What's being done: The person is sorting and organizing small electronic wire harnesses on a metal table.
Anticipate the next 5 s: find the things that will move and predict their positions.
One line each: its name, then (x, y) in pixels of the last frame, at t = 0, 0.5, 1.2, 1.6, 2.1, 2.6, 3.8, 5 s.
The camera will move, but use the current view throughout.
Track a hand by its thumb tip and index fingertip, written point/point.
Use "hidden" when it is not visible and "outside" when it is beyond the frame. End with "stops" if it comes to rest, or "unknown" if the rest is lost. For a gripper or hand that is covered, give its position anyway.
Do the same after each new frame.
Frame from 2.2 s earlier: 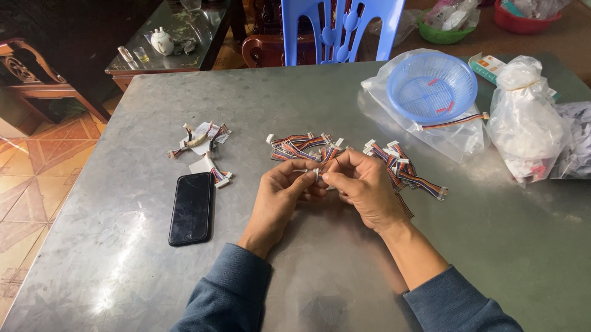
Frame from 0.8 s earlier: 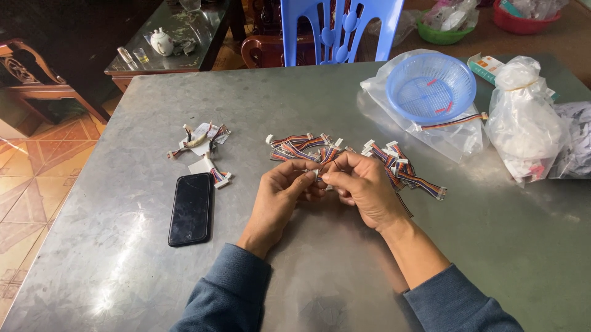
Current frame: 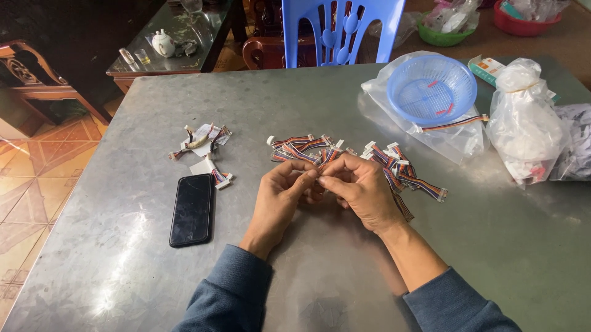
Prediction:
left hand: (315, 173)/(319, 170) (315, 174)/(320, 168) (314, 174)/(321, 169) (313, 175)/(321, 170) (314, 175)/(321, 171) (290, 164)/(283, 174) (304, 183)/(304, 183) (318, 180)/(324, 185)
right hand: (318, 180)/(321, 178) (324, 178)/(330, 178) (323, 180)/(327, 178) (323, 179)/(328, 179) (322, 181)/(329, 180) (343, 161)/(348, 161) (335, 163)/(335, 162) (336, 153)/(335, 168)

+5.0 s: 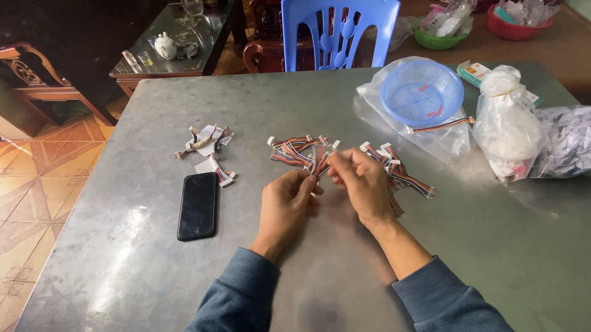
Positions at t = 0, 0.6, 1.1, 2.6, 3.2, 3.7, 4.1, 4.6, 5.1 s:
multicolored wire harness: (322, 168) (322, 173) (328, 173) (343, 178) (342, 161) (337, 164) (332, 164) (328, 169) (327, 172)
small white plastic connector: hidden hidden hidden hidden (307, 192) (300, 187) (306, 173) stops
left hand: (314, 178)/(319, 183) (321, 185)/(324, 188) (327, 189)/(330, 197) (296, 192)/(303, 184) (310, 206)/(317, 194) (315, 187)/(315, 181) (309, 174)/(310, 169) (305, 174)/(307, 164) (306, 176)/(309, 161)
right hand: (330, 152)/(329, 166) (314, 174)/(317, 180) (325, 162)/(331, 173) (332, 161)/(334, 164) (328, 167)/(332, 168) (324, 172)/(328, 169) (322, 171)/(327, 169) (316, 177)/(320, 175) (318, 181)/(319, 178)

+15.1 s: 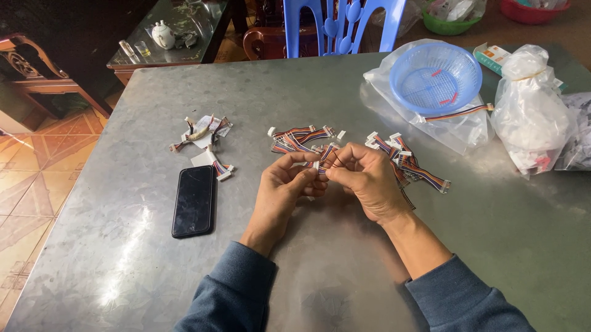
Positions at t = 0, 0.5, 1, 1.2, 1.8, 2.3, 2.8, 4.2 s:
right hand: (326, 174)/(333, 173) (325, 171)/(328, 171) (318, 174)/(321, 170) (319, 173)/(323, 167) (326, 173)/(333, 172) stops

